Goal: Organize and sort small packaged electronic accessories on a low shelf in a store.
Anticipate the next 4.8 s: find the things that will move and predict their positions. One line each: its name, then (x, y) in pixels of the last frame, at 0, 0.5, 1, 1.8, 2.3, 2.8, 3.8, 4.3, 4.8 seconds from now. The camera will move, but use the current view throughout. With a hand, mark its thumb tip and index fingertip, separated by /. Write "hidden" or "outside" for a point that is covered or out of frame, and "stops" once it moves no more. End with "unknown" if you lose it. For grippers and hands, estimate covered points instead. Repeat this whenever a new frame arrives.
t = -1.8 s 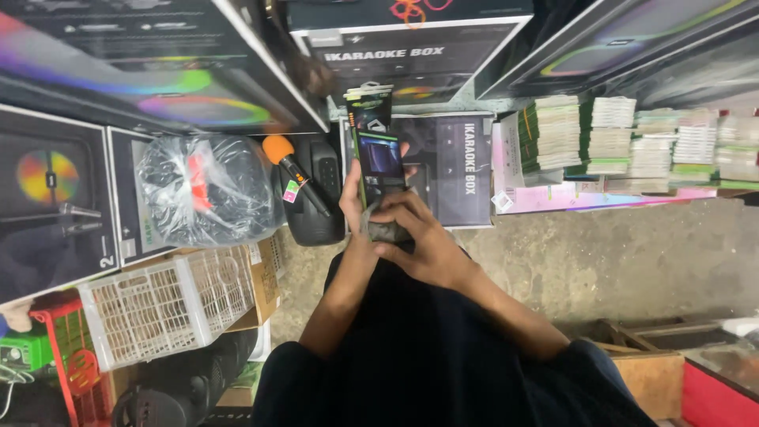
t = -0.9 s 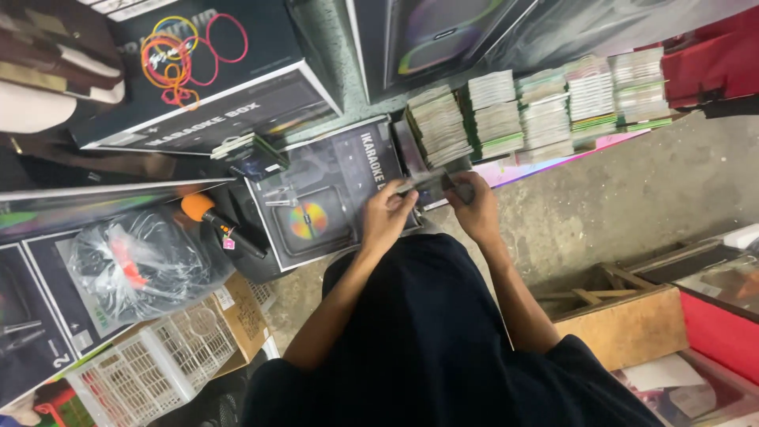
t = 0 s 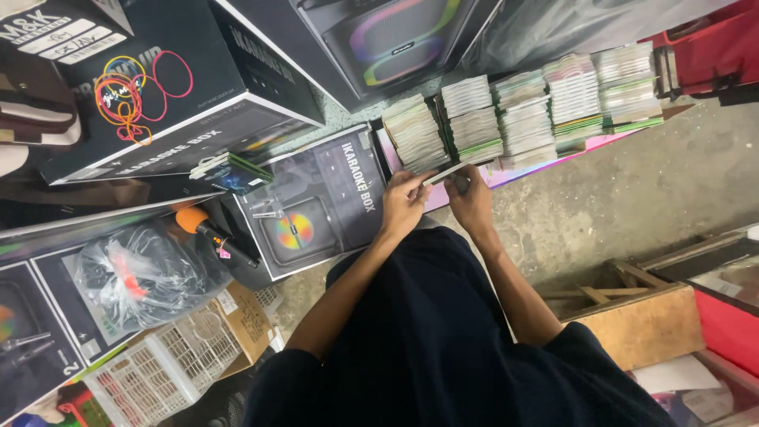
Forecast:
gray wiping cloth: (460, 184) (455, 189) (448, 191) (305, 209) (272, 217) (283, 208) (253, 225) (292, 203) (273, 215)
black and green screen protector pack: (442, 174) (438, 177) (427, 180) hidden hidden hidden hidden hidden hidden
black and green screen protector pack: (238, 177) (238, 177) (238, 177) (227, 184) (229, 194) (272, 233) (313, 235) (309, 229) (301, 236)
left hand: (430, 187)/(432, 170) (424, 187)/(428, 170) (416, 194)/(409, 171) (235, 205)/(213, 190) (223, 218)/(188, 196) (245, 227)/(238, 219) (258, 213)/(302, 205) (268, 216)/(296, 211) (261, 220)/(274, 195)
right hand: (446, 180)/(458, 169) (442, 185)/(451, 172) (435, 189)/(456, 172) (300, 215)/(296, 198) (264, 226)/(262, 205) (284, 218)/(277, 194) (247, 235)/(245, 212) (287, 204)/(282, 191) (273, 223)/(274, 208)

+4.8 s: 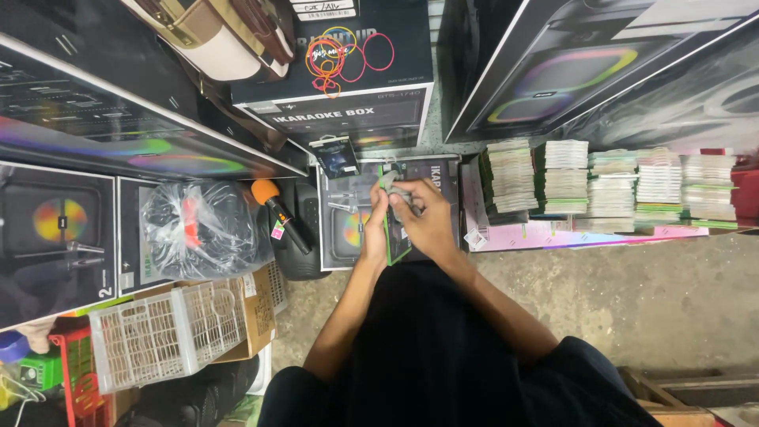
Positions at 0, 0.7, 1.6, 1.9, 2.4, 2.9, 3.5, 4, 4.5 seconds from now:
gray wiping cloth: (396, 190) (409, 207) (393, 206) (422, 193) (399, 240) (398, 186) (409, 191) (406, 195) (405, 222)
black and green screen protector pack: (397, 221) (388, 200) (358, 188) (374, 185) (390, 209) (399, 225) (393, 214) (391, 209) (389, 203)
left hand: (380, 193)/(390, 177) (390, 191)/(381, 166) (345, 171)/(341, 156) (346, 172)/(355, 158) (354, 180)/(385, 173) (369, 194)/(399, 204) (398, 195)/(389, 159) (389, 192)/(385, 152) (370, 186)/(389, 183)
right hand: (395, 197)/(399, 184) (394, 206)/(392, 195) (384, 212)/(383, 205) (423, 191)/(413, 193) (390, 250)/(388, 230) (399, 194)/(396, 178) (406, 192)/(401, 179) (403, 203)/(406, 189) (399, 227)/(398, 207)

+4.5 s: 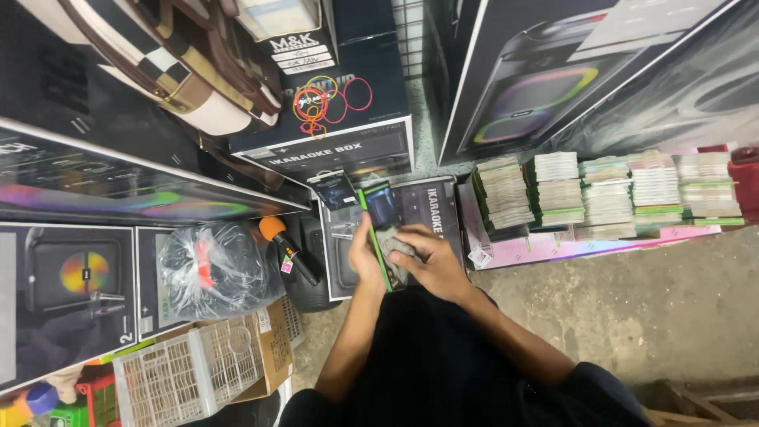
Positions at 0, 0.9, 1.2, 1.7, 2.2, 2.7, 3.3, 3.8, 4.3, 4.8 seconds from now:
gray wiping cloth: (401, 249) (535, 230) (548, 230) (553, 225) (545, 231) (475, 250) (376, 208) (386, 216) (325, 235) (341, 206)
black and green screen protector pack: (384, 232) (494, 220) (512, 223) (524, 219) (521, 223) hidden hidden hidden hidden hidden
black and green screen protector pack: (333, 190) (333, 190) (333, 190) (333, 190) (333, 190) (333, 190) (334, 190) (359, 210) (343, 235) (353, 236)
left hand: (366, 217)/(384, 212) (468, 218)/(461, 204) (497, 230)/(494, 220) (512, 230)/(508, 218) (509, 234)/(508, 213) (474, 244)/(472, 230) (334, 201)/(306, 189) (349, 209)/(343, 214) (311, 221)/(345, 219) (315, 219)/(347, 222)
right hand: (395, 255)/(393, 235) (516, 230)/(531, 218) (533, 227)/(547, 220) (537, 223)/(553, 209) (533, 232)/(555, 219) (471, 257)/(472, 239) (372, 228)/(370, 196) (377, 223)/(382, 206) (331, 249)/(332, 224) (347, 213)/(336, 195)

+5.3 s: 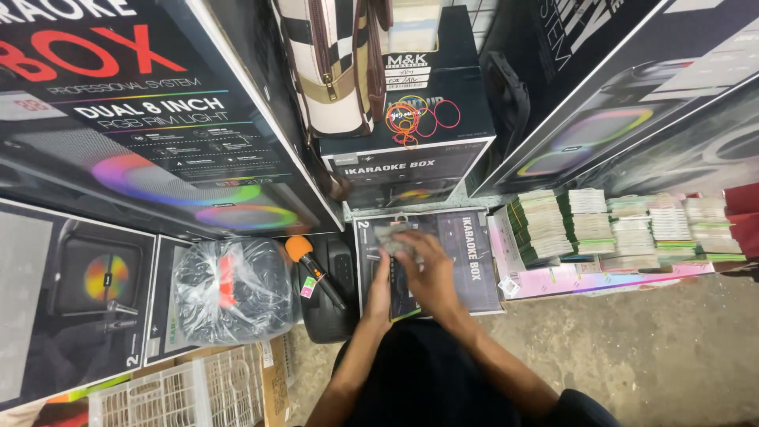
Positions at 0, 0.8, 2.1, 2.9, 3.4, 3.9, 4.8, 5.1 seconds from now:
gray wiping cloth: (393, 242) hidden (438, 271) (544, 241) (542, 212) (513, 221) (521, 244) (524, 252)
black and green screen protector pack: (401, 273) (393, 250) (428, 228) (505, 241) (511, 254) (508, 242) (497, 243) (495, 245)
left hand: (380, 254)/(406, 253) (398, 258)/(388, 230) (429, 229)/(423, 202) (495, 220)/(490, 204) (492, 232)/(511, 226) (518, 222)/(506, 196) (536, 234)/(509, 199) (519, 237)/(475, 195)
right hand: (402, 250)/(401, 234) (400, 264)/(397, 248) (446, 278)/(441, 263) (541, 240)/(531, 226) (535, 222)/(544, 199) (509, 232)/(510, 210) (490, 261)/(490, 249) (524, 252)/(511, 244)

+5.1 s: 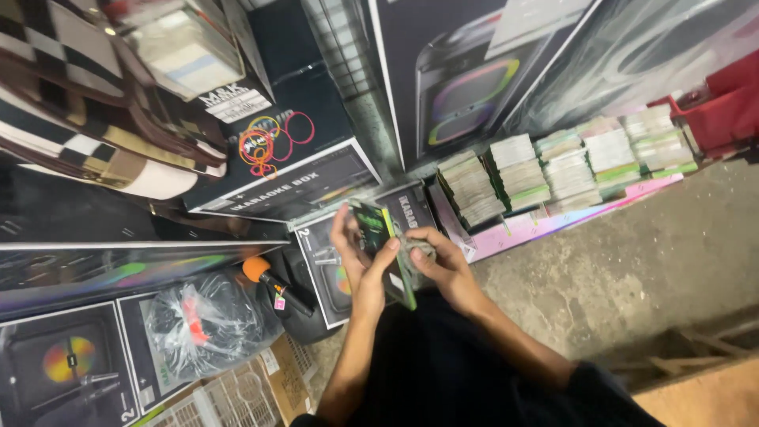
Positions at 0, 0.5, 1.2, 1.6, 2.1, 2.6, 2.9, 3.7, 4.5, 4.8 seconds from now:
gray wiping cloth: (417, 250) (490, 238) (515, 232) (525, 225) (512, 227) (515, 226) (515, 224) (516, 232) (415, 249) (372, 184)
black and green screen protector pack: (382, 251) (455, 236) (489, 236) (495, 224) hidden hidden hidden hidden hidden hidden
stack of screen protector packs: hidden hidden hidden (486, 216) (487, 218) (489, 218) (489, 218) (484, 228) (388, 255) (393, 256)
left hand: (396, 243)/(345, 206) (448, 244)/(444, 232) (481, 247)/(477, 231) (485, 242)/(463, 212) (488, 239)/(459, 211) (489, 238)/(466, 215) (483, 238)/(471, 212) (479, 246)/(467, 220) (383, 270)/(372, 245) (384, 272)/(376, 248)
right hand: (416, 251)/(406, 243) (473, 242)/(479, 230) (507, 235)/(513, 220) (507, 223)/(518, 202) (498, 227)/(509, 214) (498, 223)/(509, 204) (497, 229)/(513, 192) (498, 241)/(501, 202) (401, 268)/(394, 234) (348, 182)/(346, 167)

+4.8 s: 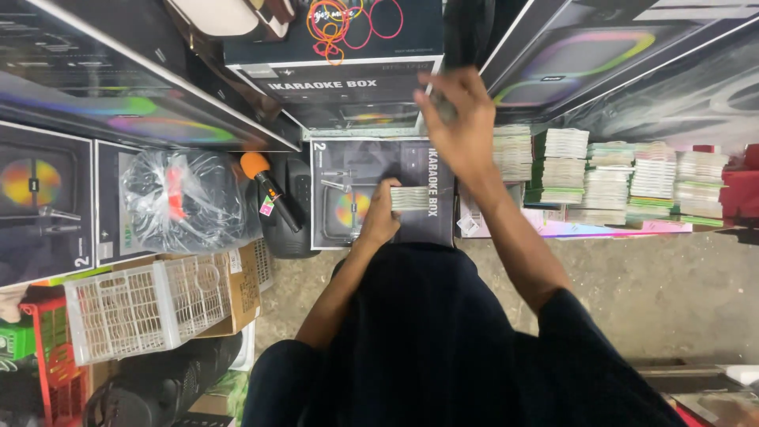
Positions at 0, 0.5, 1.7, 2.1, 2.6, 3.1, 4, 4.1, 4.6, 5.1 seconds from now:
gray wiping cloth: (444, 107) hidden (407, 213) (401, 211) hidden hidden (444, 246) (443, 254) hidden hidden
pink rubber band: (385, 19) (395, 13) (404, 181) (406, 181) (408, 180) (412, 182) hidden hidden hidden (414, 205)
right hand: (418, 96)/(424, 77) (403, 35)/(411, 20) (404, 188)/(404, 180) (398, 183)/(397, 177) (427, 179)/(419, 171) (435, 180)/(431, 177) (420, 224)/(415, 228) (407, 228)/(404, 231) (393, 228)/(389, 232) (445, 206)/(442, 202)

